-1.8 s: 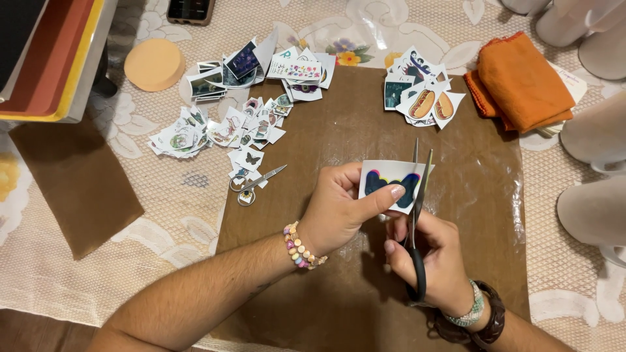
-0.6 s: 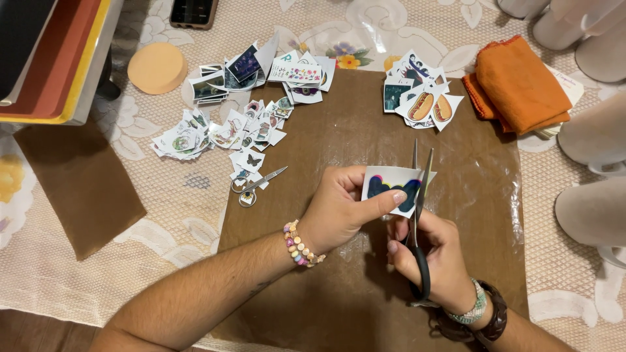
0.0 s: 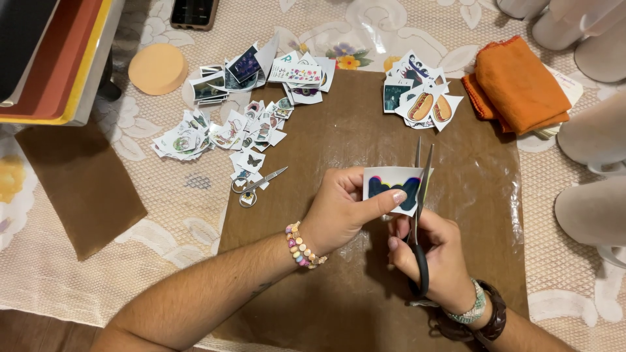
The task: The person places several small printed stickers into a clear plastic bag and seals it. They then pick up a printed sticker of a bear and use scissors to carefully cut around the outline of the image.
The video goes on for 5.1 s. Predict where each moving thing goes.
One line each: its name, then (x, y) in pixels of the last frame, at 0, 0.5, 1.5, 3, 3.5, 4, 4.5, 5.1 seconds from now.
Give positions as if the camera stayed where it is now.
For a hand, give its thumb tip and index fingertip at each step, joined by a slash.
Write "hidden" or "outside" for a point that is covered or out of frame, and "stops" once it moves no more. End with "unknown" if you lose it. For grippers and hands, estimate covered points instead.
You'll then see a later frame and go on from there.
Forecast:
dark teal butterfly sticker: (394, 192) (392, 186) (395, 191) (395, 185) (391, 178) (387, 168) (388, 167) (397, 178)
left hand: (404, 196)/(399, 207) (402, 191)/(402, 210) (406, 198)/(405, 207) (398, 191)/(396, 197) (391, 180)/(392, 184) (385, 170)/(390, 169) (394, 181)/(393, 191) (399, 191)/(400, 193)

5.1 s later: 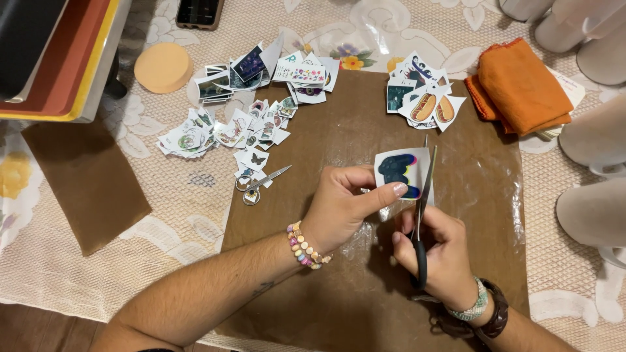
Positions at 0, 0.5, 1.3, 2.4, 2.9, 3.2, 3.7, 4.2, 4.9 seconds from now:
black-handled scissors: (420, 213) (418, 216) (419, 215) (407, 221) (408, 220) (409, 220) (413, 219) (416, 216) (419, 216)
dark teal butterfly sticker: (400, 177) (406, 172) (415, 179) (408, 184) stops
left hand: (402, 189)/(403, 192) (399, 181)/(402, 177) (400, 186)/(405, 183) (396, 186)/(393, 187) (398, 189)/(393, 190) (400, 190)/(394, 192) (403, 192)/(400, 191) (403, 188)/(404, 186) (404, 196)/(400, 197)
right hand: (392, 232)/(408, 237) (391, 234)/(408, 241) (390, 234)/(408, 238) (385, 245)/(396, 248) (386, 244)/(396, 247) (386, 245)/(396, 248) (390, 243)/(401, 245) (390, 239)/(390, 229) (391, 241)/(392, 230)

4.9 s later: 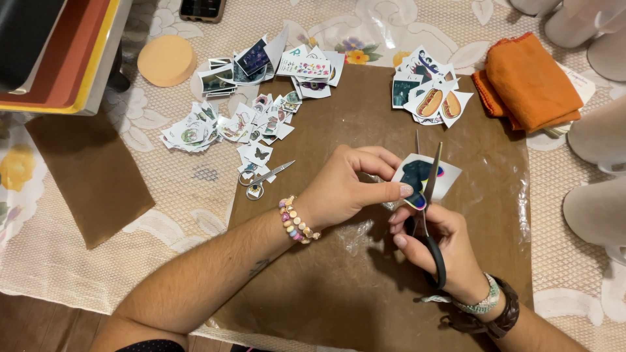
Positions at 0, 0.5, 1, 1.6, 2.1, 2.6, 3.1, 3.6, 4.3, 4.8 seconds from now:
dark teal butterfly sticker: (419, 180) (416, 181) (413, 182) (416, 179) (416, 177) (413, 178) (408, 189) (414, 190) stops
left hand: (409, 190)/(405, 191) (406, 190)/(400, 191) (409, 197)/(402, 200) (408, 193)/(403, 192) (405, 189)/(399, 190) (403, 190)/(403, 184) (405, 178)/(404, 181) (406, 182)/(405, 185) (408, 189)/(409, 190) (408, 187)/(405, 189)

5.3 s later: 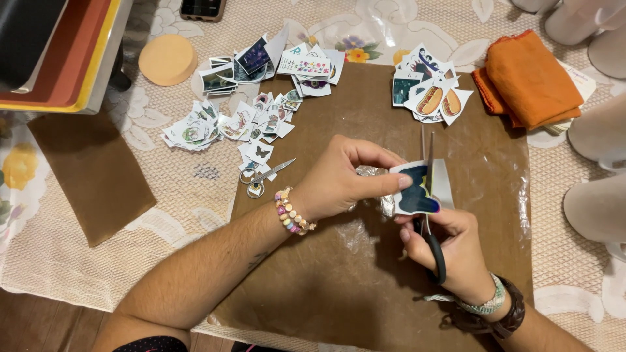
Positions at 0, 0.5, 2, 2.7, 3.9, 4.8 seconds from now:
dark teal butterfly sticker: (416, 189) (410, 200) (429, 202) (428, 201) (420, 204) (405, 196)
left hand: (406, 181)/(407, 177) (408, 184)/(406, 186) (415, 197)/(410, 200) (413, 194)/(410, 191) (411, 192)/(408, 193) (403, 177)/(403, 178)
right hand: (401, 231)/(397, 225) (395, 237)/(399, 236) (401, 228)/(400, 227) (403, 228)/(401, 224) (403, 234)/(405, 230) (403, 230)/(409, 241)

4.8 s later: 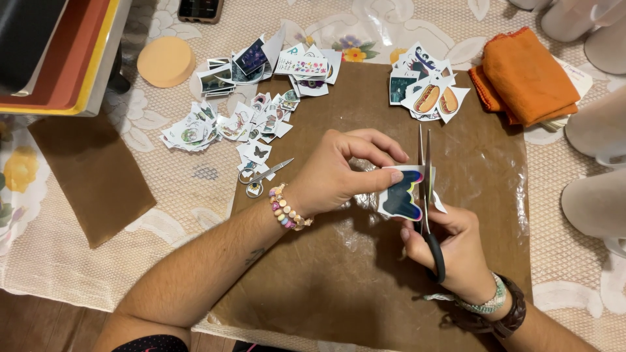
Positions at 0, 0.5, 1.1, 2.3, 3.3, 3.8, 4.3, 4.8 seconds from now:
dark teal butterfly sticker: (401, 194) (391, 185) (401, 175) (390, 173) (399, 178) (400, 175) (407, 181) (405, 176)
left hand: (399, 175)/(399, 176) (396, 166)/(392, 167) (403, 170)/(408, 163) (401, 165)/(402, 164) (404, 173)/(410, 172) (406, 175)/(408, 173) (407, 180)/(413, 182) (405, 175)/(409, 178)
right hand: (400, 228)/(406, 239) (399, 232)/(395, 223) (400, 226)/(399, 222) (398, 232)/(396, 228) (399, 229)/(400, 226) stops

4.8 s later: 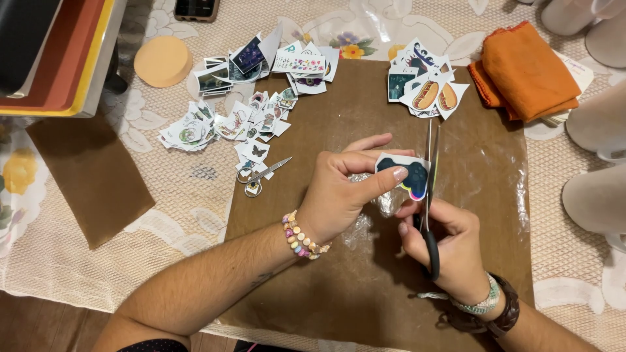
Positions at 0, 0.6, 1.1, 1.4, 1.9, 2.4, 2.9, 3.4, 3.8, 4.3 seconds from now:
left hand: (403, 174)/(408, 177) (397, 165)/(401, 158) (403, 182)/(395, 202) (409, 182)/(388, 216) (409, 181)/(392, 213) (409, 180)/(400, 202) (408, 178)/(403, 196) (403, 175)/(399, 188) (408, 184)/(396, 204) (407, 185)/(393, 207)
right hand: (401, 224)/(401, 220) (398, 227)/(397, 224) (393, 233)/(399, 233) (394, 229)/(399, 231) (392, 227)/(397, 228) (392, 227)/(397, 227) (394, 228)/(399, 229) (394, 230)/(396, 230) (395, 232)/(400, 234) (395, 233)/(400, 233)

